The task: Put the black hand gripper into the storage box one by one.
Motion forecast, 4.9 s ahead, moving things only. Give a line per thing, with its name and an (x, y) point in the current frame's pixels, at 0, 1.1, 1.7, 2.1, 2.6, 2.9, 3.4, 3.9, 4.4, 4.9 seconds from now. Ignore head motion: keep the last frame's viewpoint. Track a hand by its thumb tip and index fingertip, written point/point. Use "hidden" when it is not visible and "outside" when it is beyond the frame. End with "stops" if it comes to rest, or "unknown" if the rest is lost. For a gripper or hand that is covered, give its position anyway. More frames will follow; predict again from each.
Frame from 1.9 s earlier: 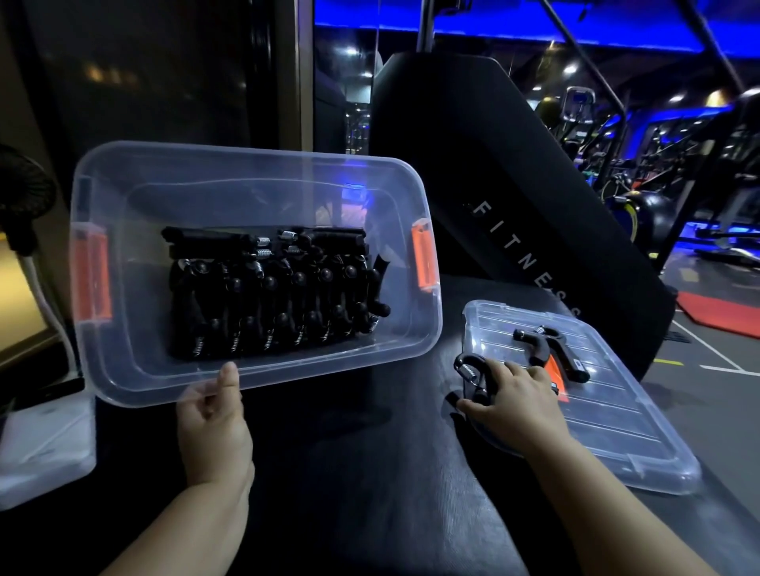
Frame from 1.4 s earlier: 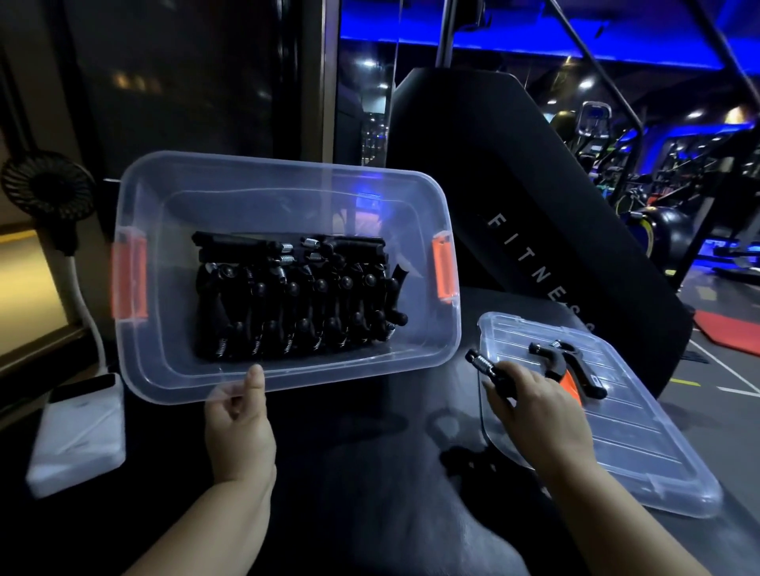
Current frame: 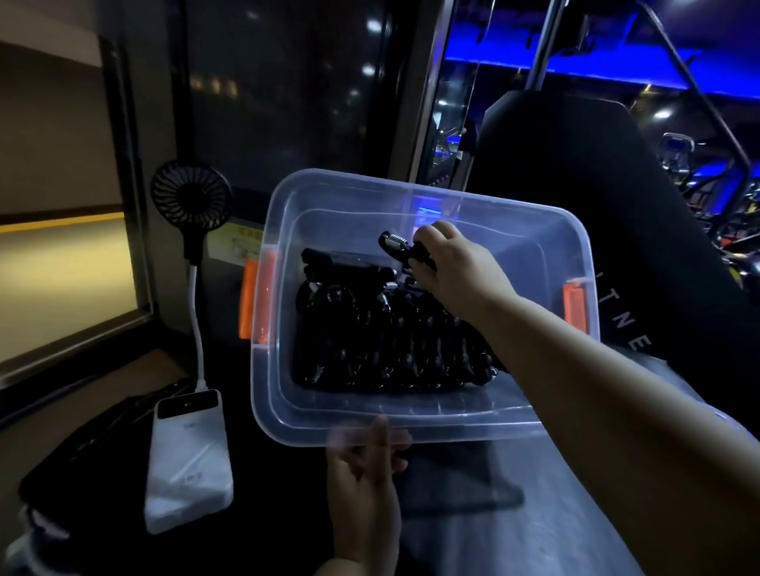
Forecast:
black hand gripper: (413, 252) (430, 266) (433, 265) (464, 267) stops
black hand gripper: (700, 443) (700, 443) (700, 443) (700, 443) (700, 443) (700, 443) (692, 435) (693, 443) (669, 458) (645, 463)
left hand: (386, 413)/(378, 422) (381, 415)/(382, 428) (385, 399)/(376, 423) (376, 417)/(376, 421) (370, 409)/(376, 421) stops
right hand: (413, 257)/(424, 249) (434, 268)/(434, 247) (436, 267)/(440, 248) (446, 269)/(460, 242) (530, 341)/(534, 311) (614, 376)/(614, 349) (667, 446)/(664, 447) (659, 450)/(658, 459) (634, 480)/(626, 478) (630, 447)/(635, 434)

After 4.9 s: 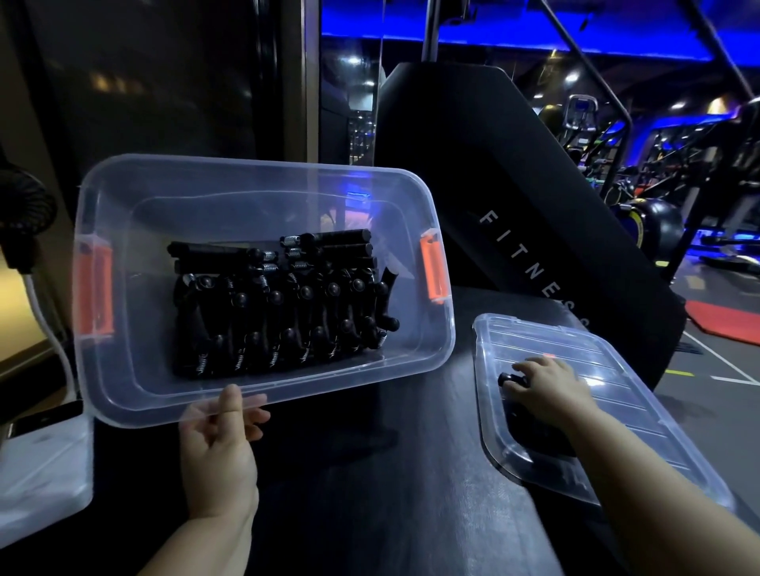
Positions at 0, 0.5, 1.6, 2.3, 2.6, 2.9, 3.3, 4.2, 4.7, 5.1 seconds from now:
clear plastic storage box with orange latches: (264, 287) (264, 288) (263, 287) (271, 285) (273, 286) (279, 287) (285, 286) (271, 285) (283, 290) (284, 291)
black hand gripper: (522, 390) (532, 398) (445, 357) (243, 220) (218, 236) (227, 240) (228, 247) (290, 248) stops
left hand: (223, 384)/(233, 396) (223, 384)/(234, 397) (224, 388)/(235, 398) (213, 386)/(246, 399) (219, 392)/(246, 399) (231, 391)/(249, 401) (233, 393)/(250, 400) (223, 389)/(233, 401) (228, 391)/(231, 405) (146, 361)/(79, 369)
right hand: (503, 378)/(512, 366) (508, 362)/(510, 366) (437, 323)/(449, 312) (247, 232)/(259, 221) (230, 240)/(237, 221) (239, 234)/(245, 218) (249, 236)/(250, 223) (430, 274)/(454, 257) (435, 281)/(445, 299) (434, 279)/(445, 302)

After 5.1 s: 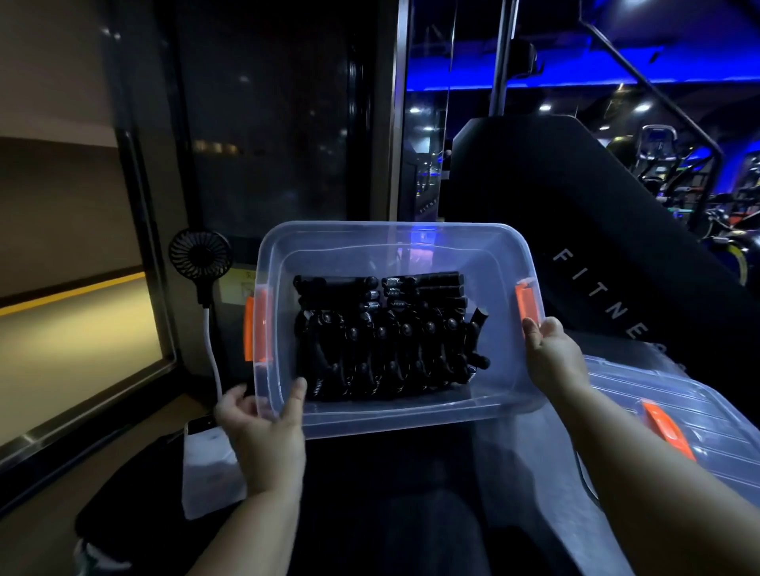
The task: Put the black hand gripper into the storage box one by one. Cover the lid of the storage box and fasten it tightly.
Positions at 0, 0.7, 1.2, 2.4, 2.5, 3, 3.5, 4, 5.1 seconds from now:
clear plastic storage box with orange latches: (398, 327) (426, 316) (437, 312) (431, 299) (432, 300) (434, 305) (432, 301) (426, 306) (426, 306)
clear plastic lid with orange handle: (671, 437) (671, 437) (671, 437) (671, 437) (671, 437) (671, 437) (671, 437) (671, 437) (654, 491)
left hand: (300, 379)/(251, 383) (292, 309)/(282, 334) (319, 264)/(303, 290) (336, 254)/(320, 282) (338, 255)/(323, 281) (341, 259)/(330, 281) (341, 268)/(325, 281) (411, 256)/(388, 258) (631, 398)/(594, 390)
right hand: (528, 319)/(539, 341) (572, 313)/(569, 343) (582, 302)/(584, 332) (534, 264)/(540, 290) (533, 264)/(539, 292) (522, 273)/(531, 296) (522, 267)/(532, 289) (539, 258)/(559, 273) outside

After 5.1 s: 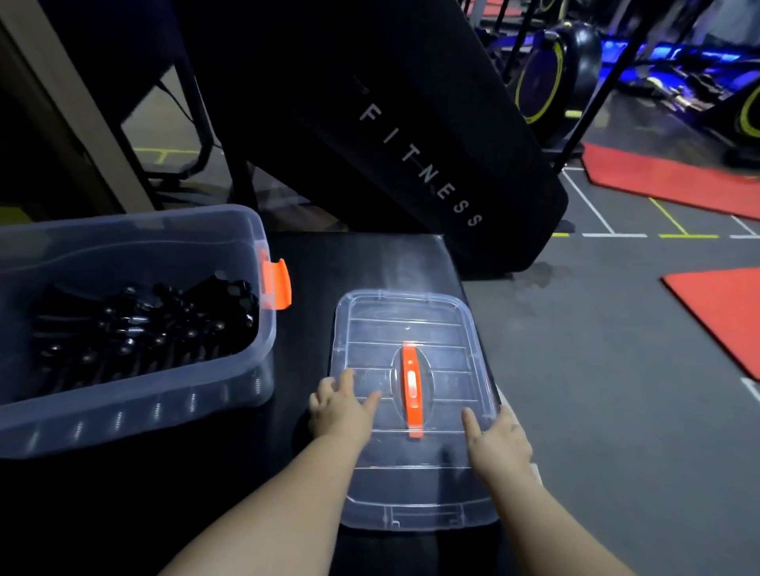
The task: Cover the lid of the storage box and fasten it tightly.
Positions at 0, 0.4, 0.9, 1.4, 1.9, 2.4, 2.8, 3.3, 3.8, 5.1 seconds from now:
clear plastic lid with orange handle: (412, 398) (420, 399) (441, 319) (279, 214) (159, 286) (174, 307) (184, 302) (191, 313) stops
left hand: (375, 387)/(351, 370) (381, 378)/(328, 356) (376, 284)/(350, 297) (76, 168)/(96, 248) outside outside outside outside outside outside
right hand: (468, 406)/(504, 406) (477, 419)/(520, 416) (536, 362)/(582, 360) (354, 288)/(399, 272) (224, 267)/(268, 239) (242, 276)/(275, 242) (242, 262)/(266, 257) (248, 272)/(278, 248) (248, 275)/(276, 253) (245, 273)/(281, 293)

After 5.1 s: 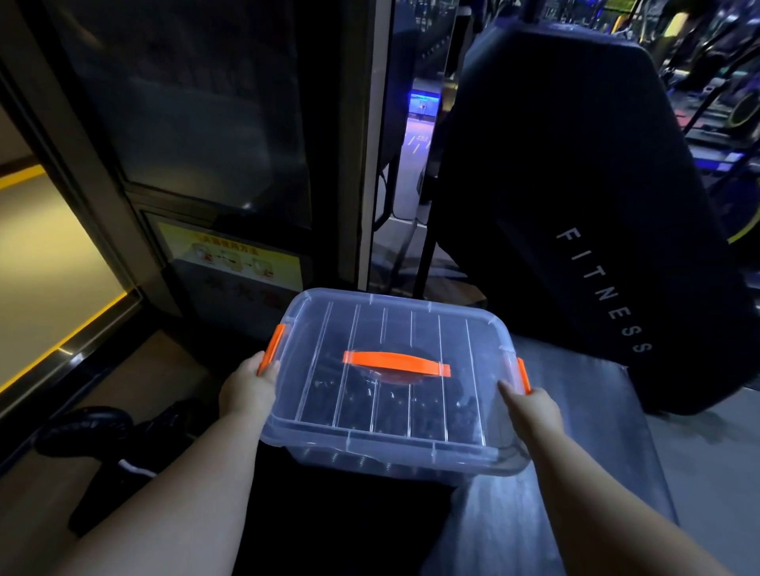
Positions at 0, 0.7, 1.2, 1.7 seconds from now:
clear plastic storage box with orange latches: (394, 398) (395, 401) (460, 418) (565, 445)
clear plastic lid with orange handle: (395, 374) (395, 373) (452, 386) (548, 407)
left hand: (274, 358)/(265, 350) (271, 357)/(265, 359) (335, 361)/(327, 372) (432, 368)/(421, 379)
right hand: (499, 380)/(515, 402) (506, 381)/(518, 390) (565, 401)/(575, 410) (673, 439)/(677, 454)

